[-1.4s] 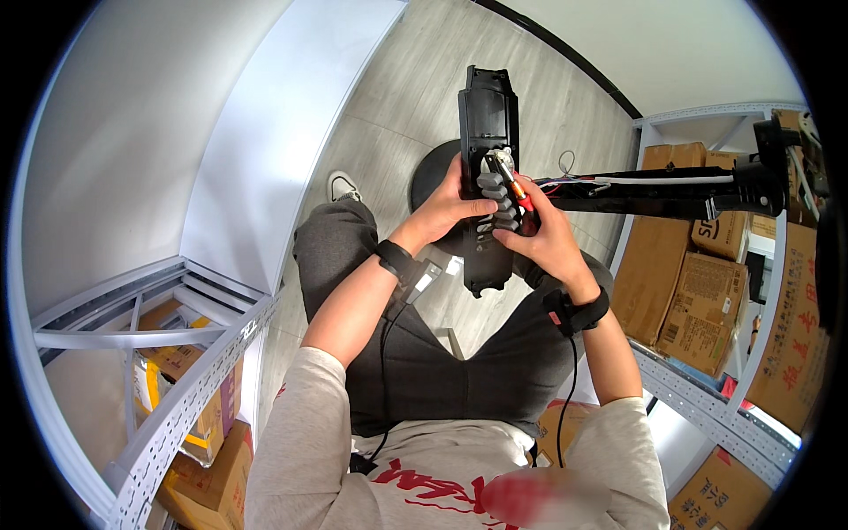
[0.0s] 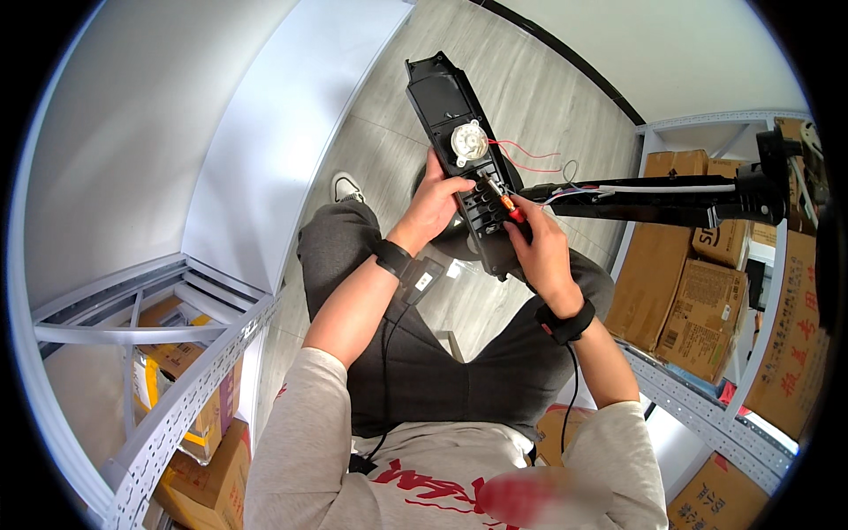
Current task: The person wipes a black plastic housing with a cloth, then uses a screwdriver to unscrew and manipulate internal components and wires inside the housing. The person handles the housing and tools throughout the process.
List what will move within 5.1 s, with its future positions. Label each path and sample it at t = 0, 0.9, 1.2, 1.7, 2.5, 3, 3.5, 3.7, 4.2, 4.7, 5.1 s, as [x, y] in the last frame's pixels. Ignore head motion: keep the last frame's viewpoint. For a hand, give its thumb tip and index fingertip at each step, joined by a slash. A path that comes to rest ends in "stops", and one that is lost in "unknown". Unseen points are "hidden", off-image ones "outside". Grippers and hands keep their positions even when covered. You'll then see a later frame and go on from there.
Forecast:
red and black screwdriver: [513, 211] [512, 211] [514, 206] [514, 205] [551, 204] [543, 215] [546, 212] [542, 219] [536, 206] [509, 148] [505, 136]
left hand: [471, 183]/[455, 138] [478, 183]/[468, 144] [486, 187]/[463, 141] [485, 183]/[486, 164] [482, 177]/[474, 163] [477, 175]/[475, 161] [490, 189]/[483, 172] [491, 190]/[487, 176] [488, 185]/[480, 168] [494, 191]/[485, 169] [496, 189]/[487, 169]
right hand: [510, 225]/[517, 198] [505, 224]/[512, 199] [504, 219]/[513, 196] [504, 217]/[513, 196] [536, 214]/[543, 203] [516, 230]/[537, 216] [516, 229]/[543, 214] [516, 233]/[540, 217] [531, 223]/[539, 207] [525, 172]/[522, 147] [521, 157]/[516, 135]

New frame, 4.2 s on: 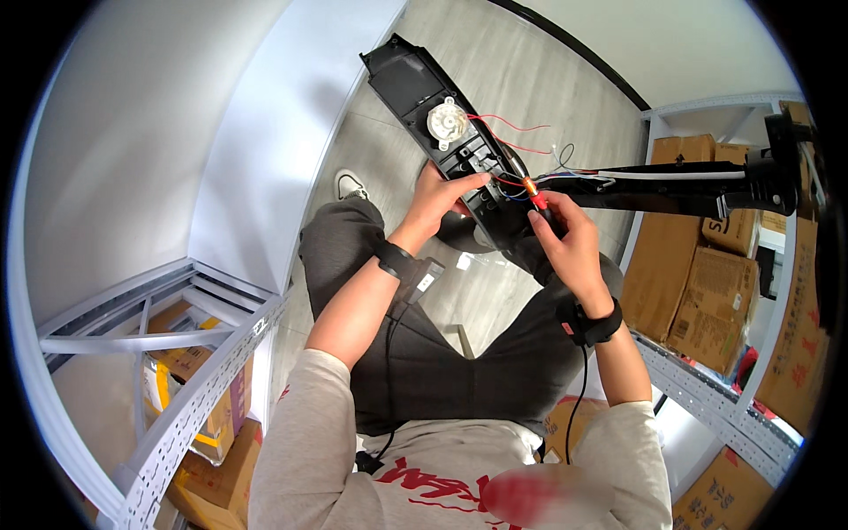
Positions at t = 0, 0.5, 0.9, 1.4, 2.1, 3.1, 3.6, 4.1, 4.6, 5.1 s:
black plastic housing: [460, 144] [471, 148] [467, 147] [473, 151] [470, 153] [476, 157] [476, 157] [477, 159] [476, 159] [470, 153]
red and black screwdriver: [537, 197] [504, 139] [499, 127] [505, 129] [504, 136] [491, 131] [494, 117] [484, 131] [487, 133] [537, 195]
left hand: [486, 177]/[479, 160] [494, 183]/[484, 161] [495, 182]/[486, 161] [497, 185]/[492, 163] [494, 184]/[487, 165] [500, 194]/[490, 169] [501, 195]/[491, 171] [501, 194]/[490, 171] [502, 194]/[490, 171] [498, 188]/[491, 168]
right hand: [533, 216]/[540, 199] [522, 164]/[517, 138] [517, 148]/[510, 126] [527, 155]/[522, 131] [524, 158]/[519, 136] [512, 148]/[506, 131] [514, 131]/[507, 116] [506, 145]/[496, 127] [507, 149]/[500, 131] [559, 214]/[556, 196]

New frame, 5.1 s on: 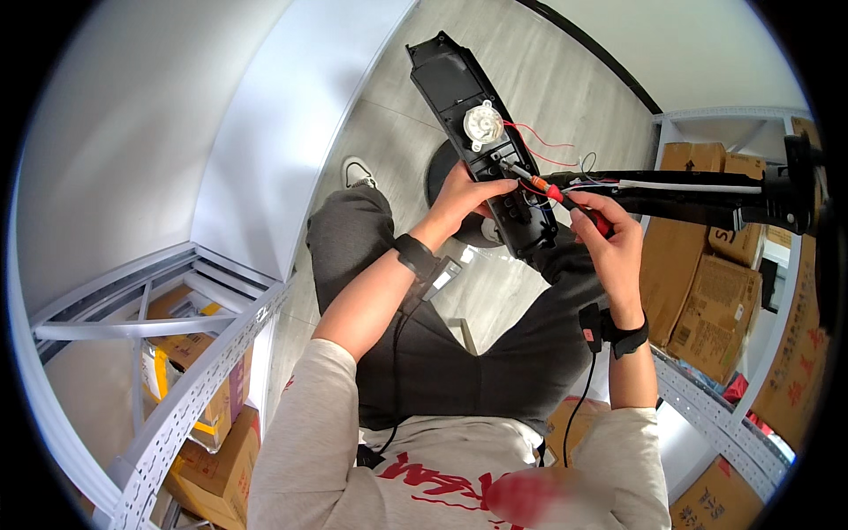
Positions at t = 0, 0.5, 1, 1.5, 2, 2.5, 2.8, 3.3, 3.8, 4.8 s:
red and black screwdriver: [555, 193] [561, 211] [564, 209] [561, 214] [561, 214] [570, 210] [569, 208] [566, 206] [566, 203] [553, 197]
left hand: [515, 184]/[508, 163] [513, 182]/[508, 165] [514, 181]/[507, 163] [512, 182]/[506, 162] [513, 185]/[506, 164] [512, 175]/[505, 162] [501, 159]/[498, 159] [490, 147]/[495, 153] [500, 162]/[496, 152] [499, 167]/[482, 136]
right hand: [576, 214]/[574, 196] [577, 228]/[574, 212] [581, 229]/[576, 212] [580, 233]/[575, 216] [580, 233]/[577, 217] [587, 231]/[583, 215] [587, 230]/[585, 213] [585, 227]/[581, 211] [585, 225]/[581, 209] [574, 220]/[573, 200]

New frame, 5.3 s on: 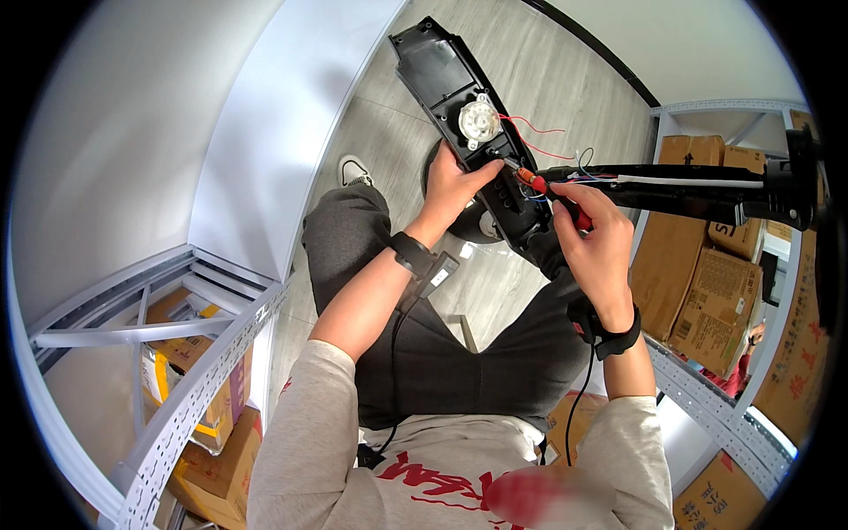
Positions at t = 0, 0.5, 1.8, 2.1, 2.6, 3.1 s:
left hand: [499, 162]/[477, 133] [499, 163]/[478, 134] [499, 162]/[478, 133] [495, 161]/[446, 110] [500, 168]/[496, 128] [495, 170]/[500, 166]
right hand: [563, 207]/[561, 186] [559, 204]/[556, 184] [576, 193]/[566, 188] [588, 197]/[574, 192] [591, 201]/[575, 194] [586, 204]/[572, 201]

